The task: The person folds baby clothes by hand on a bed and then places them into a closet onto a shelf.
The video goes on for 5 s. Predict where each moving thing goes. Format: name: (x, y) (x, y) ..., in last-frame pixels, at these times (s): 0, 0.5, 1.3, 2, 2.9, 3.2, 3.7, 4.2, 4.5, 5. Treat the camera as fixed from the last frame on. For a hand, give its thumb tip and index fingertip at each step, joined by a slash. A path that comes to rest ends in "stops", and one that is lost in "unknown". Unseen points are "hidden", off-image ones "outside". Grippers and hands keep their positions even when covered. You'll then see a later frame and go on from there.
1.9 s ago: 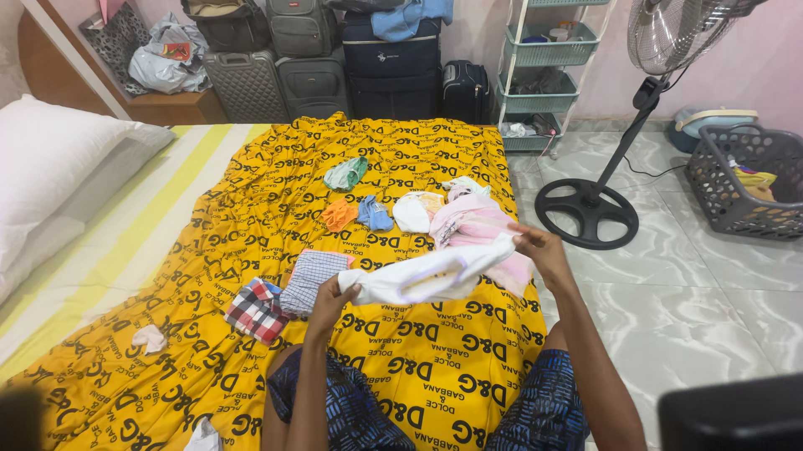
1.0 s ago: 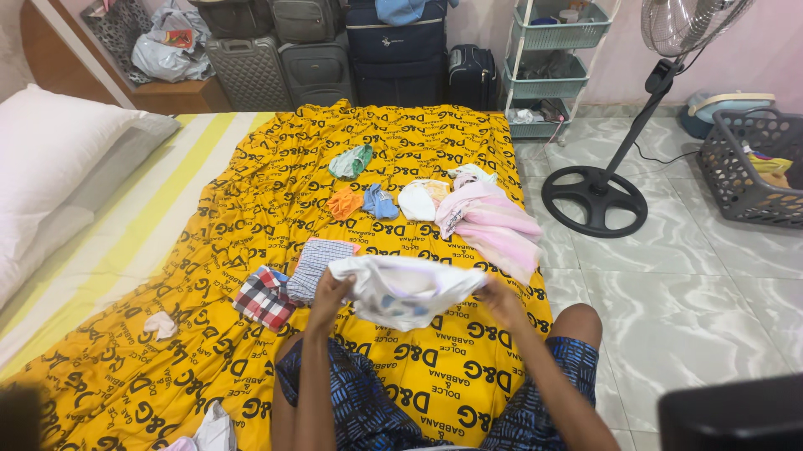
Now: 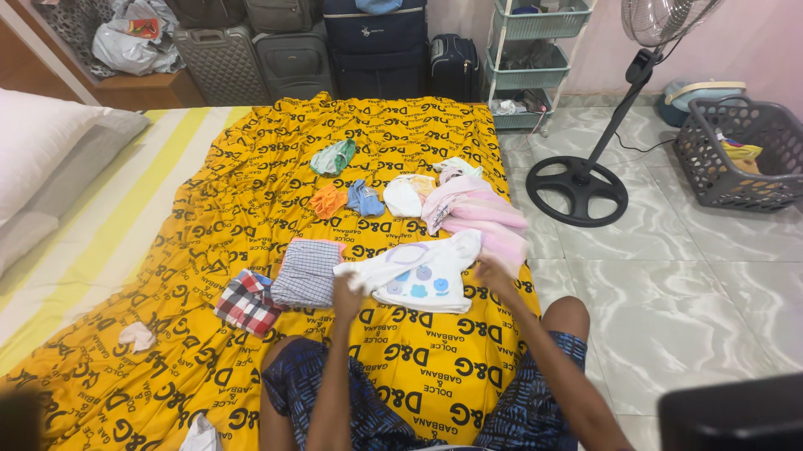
white baby T-shirt with flower print: (418, 278) (417, 277) (425, 287) (423, 305) (427, 304) (422, 300) (426, 299) (426, 299) (424, 296) (420, 296)
left hand: (366, 280)/(354, 265) (389, 306)/(390, 297) (388, 317)/(388, 303) (396, 352)/(392, 351) (391, 264)/(384, 258) (377, 256)/(380, 241) (380, 263)/(385, 251) (379, 266)/(369, 264) (371, 259)/(369, 258) (352, 255)/(352, 256)
right hand: (475, 274)/(472, 252) (460, 301)/(460, 296) (476, 303)/(475, 284) (475, 334)/(469, 322) (437, 252)/(432, 248) (433, 248)/(432, 240) (428, 255)/(428, 249) (428, 245)/(428, 241) (408, 233)/(404, 232) (381, 247)/(379, 254)

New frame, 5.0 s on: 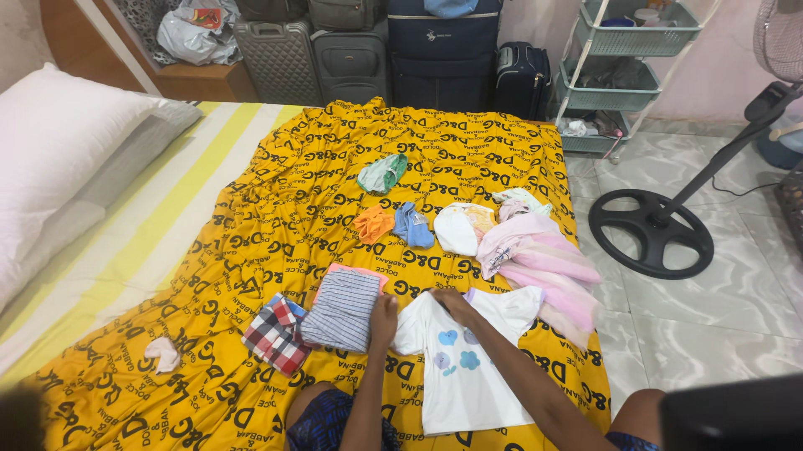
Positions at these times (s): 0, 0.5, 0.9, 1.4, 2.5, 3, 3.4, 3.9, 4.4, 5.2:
left hand: (394, 296)/(394, 296) (402, 340)/(380, 331) (398, 325)/(384, 316) (394, 342)/(380, 306) (470, 300)/(460, 292) (472, 298)/(474, 276) (467, 307)/(483, 282) (447, 339)/(451, 316) (441, 436)/(435, 396) (429, 430)/(427, 424)
right hand: (428, 290)/(424, 296) (427, 295)/(421, 283) (429, 296)/(421, 284) (427, 299)/(418, 288) (537, 302)/(538, 297) (535, 299)/(533, 304) (550, 283)/(545, 278) (560, 314)/(553, 290) (533, 428)/(530, 386) (544, 412)/(540, 403)

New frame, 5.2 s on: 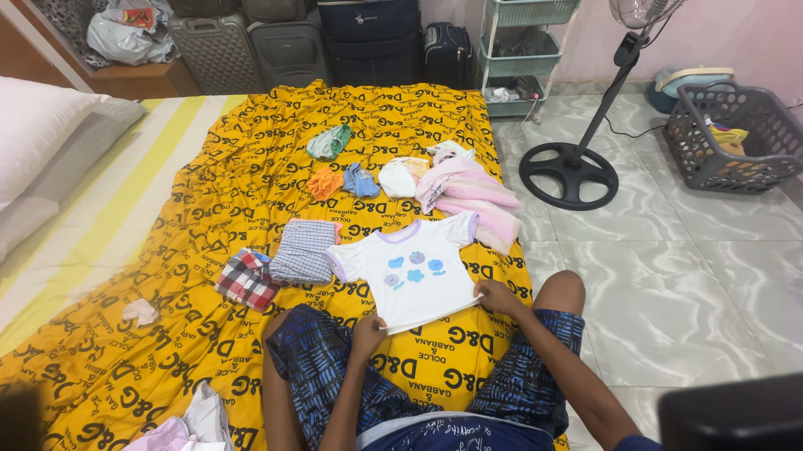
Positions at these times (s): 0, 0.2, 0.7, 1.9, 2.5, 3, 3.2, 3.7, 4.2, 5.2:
white baby T-shirt with flower print: (413, 273) (415, 277) (415, 277) (386, 278) (388, 277) (389, 281) (390, 281) (392, 282) (391, 283) (425, 293)
left hand: (388, 329)/(385, 325) (391, 335)/(386, 330) (399, 327)/(390, 335) (376, 289)/(383, 283) (393, 313)/(384, 288) (386, 318)/(379, 289) (387, 319)/(380, 288) (398, 316)/(380, 286) (390, 318)/(365, 296) (426, 317)/(424, 314)
right hand: (475, 298)/(472, 292) (478, 300)/(477, 301) (471, 284)/(478, 292) (374, 291)/(372, 263) (415, 298)/(402, 291) (421, 319)/(417, 309) (425, 319)/(420, 308) (434, 323)/(429, 313) (433, 304)/(433, 304) (457, 283)/(455, 274)

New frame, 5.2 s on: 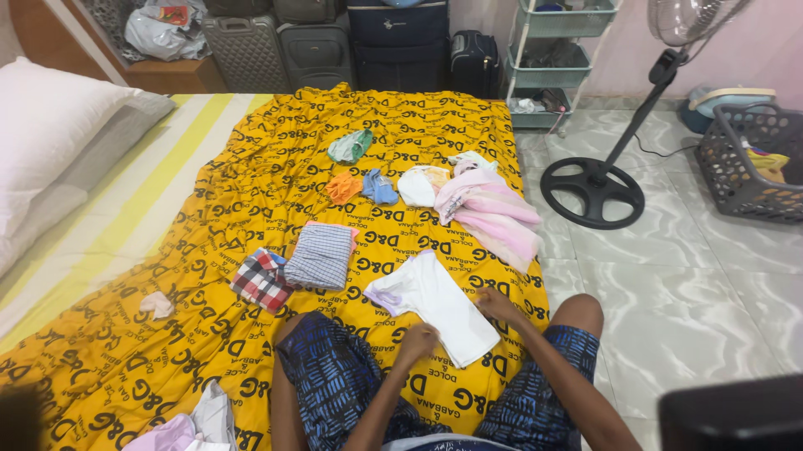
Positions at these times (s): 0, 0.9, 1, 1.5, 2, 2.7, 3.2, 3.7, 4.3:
white baby T-shirt with flower print: (438, 306) (436, 288) (436, 288) (440, 287) (440, 288) (438, 290) (433, 289) stops
left hand: (437, 331)/(435, 327) (367, 270)/(355, 264) (374, 266)/(369, 263) (400, 278)/(391, 270) (405, 282)/(390, 248) (405, 289)/(380, 255) (399, 292)/(376, 256) (389, 280)/(358, 276) (403, 262)/(388, 246)
right hand: (471, 298)/(469, 288) (444, 246)/(455, 234) (441, 247)/(446, 238) (442, 246)/(435, 244) (440, 252)/(434, 242) (420, 252)/(418, 242) (427, 230)/(427, 221) (419, 256)/(411, 242) (434, 259)/(434, 249)

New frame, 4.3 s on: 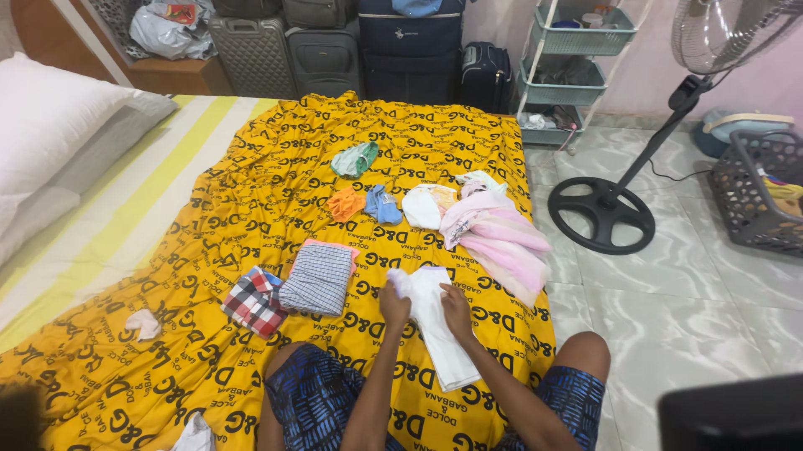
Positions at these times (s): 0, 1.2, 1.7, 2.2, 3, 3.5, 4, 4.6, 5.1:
white baby T-shirt with flower print: (434, 323) (444, 329) (446, 332) (444, 328) (470, 311) (405, 314) (423, 314) (434, 315) (432, 315)
left hand: (405, 291)/(391, 273) (418, 328)/(424, 305) (415, 332)/(432, 308) (432, 299)/(411, 283) (464, 277)/(472, 273) (368, 301)/(370, 289) (405, 301)/(395, 283) (458, 327)/(440, 295) (435, 329)/(430, 297)
right hand: (439, 291)/(439, 279) (458, 302)/(460, 304) (416, 274)/(420, 257) (445, 304)/(455, 282) (517, 297)/(500, 289) (526, 301)/(504, 293) (521, 303)/(502, 295) (507, 300)/(501, 292) (440, 325)/(440, 305)

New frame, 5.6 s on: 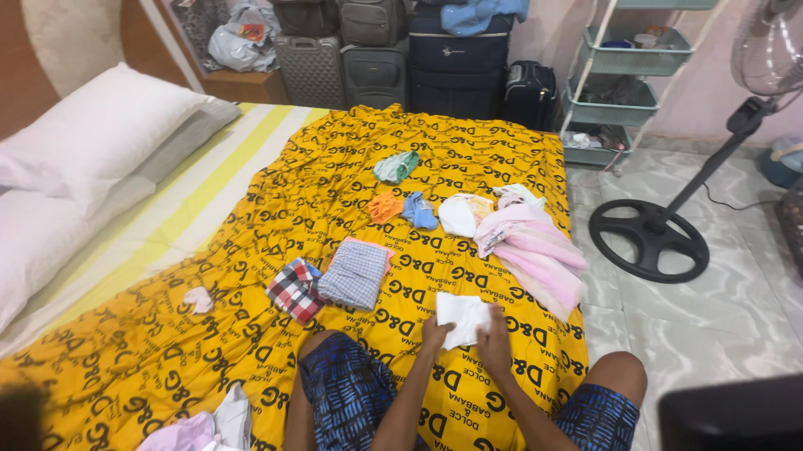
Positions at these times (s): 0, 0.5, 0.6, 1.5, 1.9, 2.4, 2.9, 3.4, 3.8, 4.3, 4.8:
white baby T-shirt with flower print: (462, 319) (396, 293) (380, 300) (376, 305) (376, 304) (330, 287) (314, 291) (317, 288) (337, 279) (370, 261) (364, 256)
folded blue-and-white checked garment: (354, 273) (354, 273) (354, 273) (354, 273) (354, 273) (354, 273) (353, 265) (381, 255) (443, 285) stops
left hand: (457, 322)/(453, 314) (386, 300)/(382, 286) (373, 308)/(367, 292) (374, 311)/(367, 296) (374, 311)/(366, 297) (327, 306)/(327, 292) (318, 303)/(318, 291) (320, 303)/(320, 291) (343, 288)/(340, 274) (345, 254)/(336, 246) (336, 252)/(340, 242)
right hand: (480, 322)/(493, 302) (479, 319)/(493, 302) (479, 319)/(493, 302) (479, 320)/(492, 304) (478, 320)/(492, 303) (461, 316)/(471, 301) (362, 281)/(362, 282) (404, 266)/(400, 261) (463, 300)/(460, 291) stops

